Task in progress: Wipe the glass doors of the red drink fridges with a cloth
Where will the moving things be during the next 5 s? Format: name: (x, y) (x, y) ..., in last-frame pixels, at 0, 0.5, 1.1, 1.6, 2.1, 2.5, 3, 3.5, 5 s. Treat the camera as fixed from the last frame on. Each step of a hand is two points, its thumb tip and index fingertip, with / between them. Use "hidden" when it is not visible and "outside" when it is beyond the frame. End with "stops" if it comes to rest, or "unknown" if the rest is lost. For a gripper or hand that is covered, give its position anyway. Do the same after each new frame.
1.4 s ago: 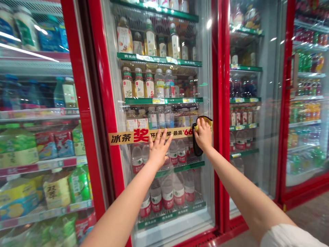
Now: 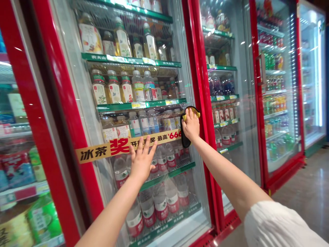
yellow and black cleaning cloth: (188, 124) (175, 121) (157, 128) (135, 125) (114, 128) (95, 132) (80, 124) (86, 114) (153, 107)
left hand: (153, 167)/(157, 142) (153, 171)/(157, 146) (126, 177)/(127, 149) (126, 177)/(128, 156) (101, 187)/(103, 163) (101, 187)/(99, 164) (103, 186)/(93, 163) (97, 186)/(93, 163) (140, 160)/(140, 134)
right hand: (183, 122)/(185, 112) (170, 120)/(169, 109) (151, 129)/(149, 116) (128, 127)/(122, 114) (106, 131)/(99, 119) (89, 137)/(77, 127) (69, 130)/(60, 125) (78, 120)/(69, 107) (151, 106)/(142, 96)

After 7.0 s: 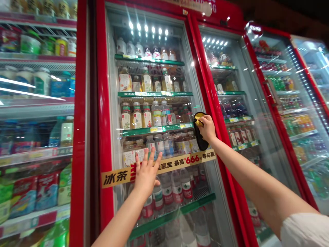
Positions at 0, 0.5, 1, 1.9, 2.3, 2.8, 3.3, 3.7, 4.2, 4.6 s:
yellow and black cleaning cloth: (200, 129) (205, 138) (203, 120) (199, 118) (198, 112) (199, 113) (195, 118) (189, 123) (180, 127) (172, 134)
left hand: (157, 186)/(161, 154) (162, 177)/(163, 152) (175, 154)/(176, 137) (164, 146)/(172, 131) (160, 143)/(170, 130) (154, 142)/(166, 128) (155, 148)/(164, 131) (144, 149)/(153, 131) (136, 153)/(147, 133) (123, 157)/(138, 138)
right hand: (197, 124)/(194, 122) (201, 135)/(199, 126) (202, 121)/(200, 113) (201, 123)/(202, 109) (198, 116)/(195, 105) (198, 117)/(190, 111) (193, 126)/(185, 116) (188, 131)/(178, 121) (179, 136)/(170, 125) (171, 142)/(159, 130)

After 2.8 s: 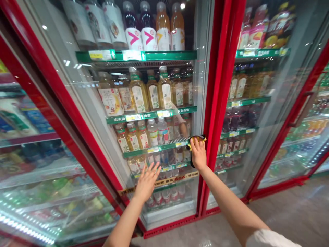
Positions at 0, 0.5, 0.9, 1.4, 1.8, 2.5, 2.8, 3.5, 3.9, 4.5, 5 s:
yellow and black cleaning cloth: (196, 147) (191, 153) (184, 159) (176, 163) (168, 172) (152, 167) (149, 179) (128, 175) (114, 175) (115, 176) (106, 172)
left hand: (153, 183)/(162, 168) (154, 186)/(161, 170) (145, 186)/(152, 170) (140, 188)/(147, 172) (131, 192)/(139, 176) (117, 202)/(126, 185) (115, 205)/(123, 187) (110, 208)/(119, 195) (108, 207)/(118, 193) (97, 210)/(108, 190) (98, 200)/(95, 186)
right hand: (194, 151)/(189, 141) (187, 160)/(182, 148) (182, 166)/(174, 155) (173, 171)/(167, 159) (166, 177)/(157, 166) (150, 175)/(141, 164) (147, 183)/(135, 176) (127, 182)/(116, 173) (112, 182)/(103, 176) (114, 185)/(104, 182) (104, 182)/(96, 170)

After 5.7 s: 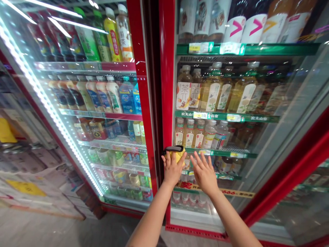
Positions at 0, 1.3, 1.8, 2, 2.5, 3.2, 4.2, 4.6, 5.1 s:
yellow and black cleaning cloth: (175, 154) (179, 158) (186, 155) (202, 153) (206, 156) (220, 161) (234, 153) (243, 154) (250, 161)
left hand: (182, 165)/(184, 153) (187, 165)/(187, 157) (195, 161)/(194, 152) (208, 163)/(211, 154) (211, 164)/(217, 155) (218, 171)/(228, 164) (236, 164)/(243, 154) (244, 165)/(253, 157) (249, 169)/(260, 166)
right hand: (196, 169)/(191, 156) (225, 177)/(219, 164) (233, 182)/(224, 169) (234, 182)/(224, 170) (237, 185)/(226, 171) (247, 183)/(236, 170) (264, 187)/(255, 174) (271, 191)/(264, 175) (283, 194)/(279, 178)

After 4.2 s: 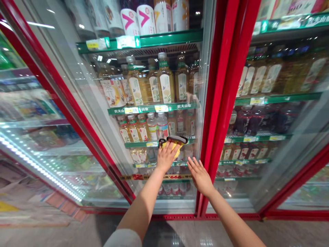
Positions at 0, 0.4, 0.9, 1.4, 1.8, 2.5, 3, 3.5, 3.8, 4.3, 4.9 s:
yellow and black cleaning cloth: (172, 146) (180, 146) (187, 150) (189, 149) (189, 151) (202, 154) (202, 145) (199, 141) (194, 137) (189, 138) (183, 139)
left hand: (174, 156)/(179, 146) (181, 155)/(186, 147) (185, 158)/(193, 154) (189, 158)/(196, 153) (188, 158)/(194, 155) (201, 158)/(208, 156) (202, 152)/(207, 149) (199, 150)/(207, 143) (195, 146)/(203, 139) (193, 145)/(199, 139) (185, 147)/(187, 140)
right hand: (196, 173)/(186, 162) (201, 175)/(191, 162) (207, 176)/(198, 163) (213, 170)/(209, 156) (217, 169)/(214, 155) (221, 172)/(217, 158) (222, 164)/(224, 150) (218, 157)/(212, 142) (213, 152)/(206, 138) (209, 151)/(201, 139) (206, 155)/(200, 143)

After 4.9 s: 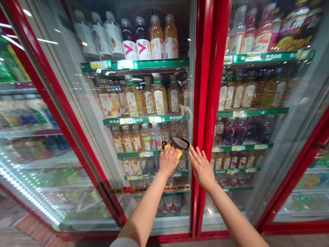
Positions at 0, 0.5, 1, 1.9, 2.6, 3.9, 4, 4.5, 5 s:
yellow and black cleaning cloth: (175, 149) (171, 152) (158, 159) (146, 159) (142, 166) (112, 167) (112, 171) (104, 172) (104, 175)
left hand: (177, 157)/(179, 151) (177, 160)/(175, 154) (166, 162)/(163, 155) (152, 166)/(151, 159) (145, 172)/(145, 164) (118, 173)/(118, 165) (118, 177)/(117, 169) (109, 176)/(107, 168) (109, 177)/(107, 168)
right hand: (197, 164)/(190, 152) (197, 165)/(195, 153) (190, 165)/(185, 153) (185, 169)/(179, 157) (166, 175)/(158, 162) (160, 178)/(149, 165) (159, 178)/(148, 166) (142, 177)/(128, 166) (142, 177)/(129, 166)

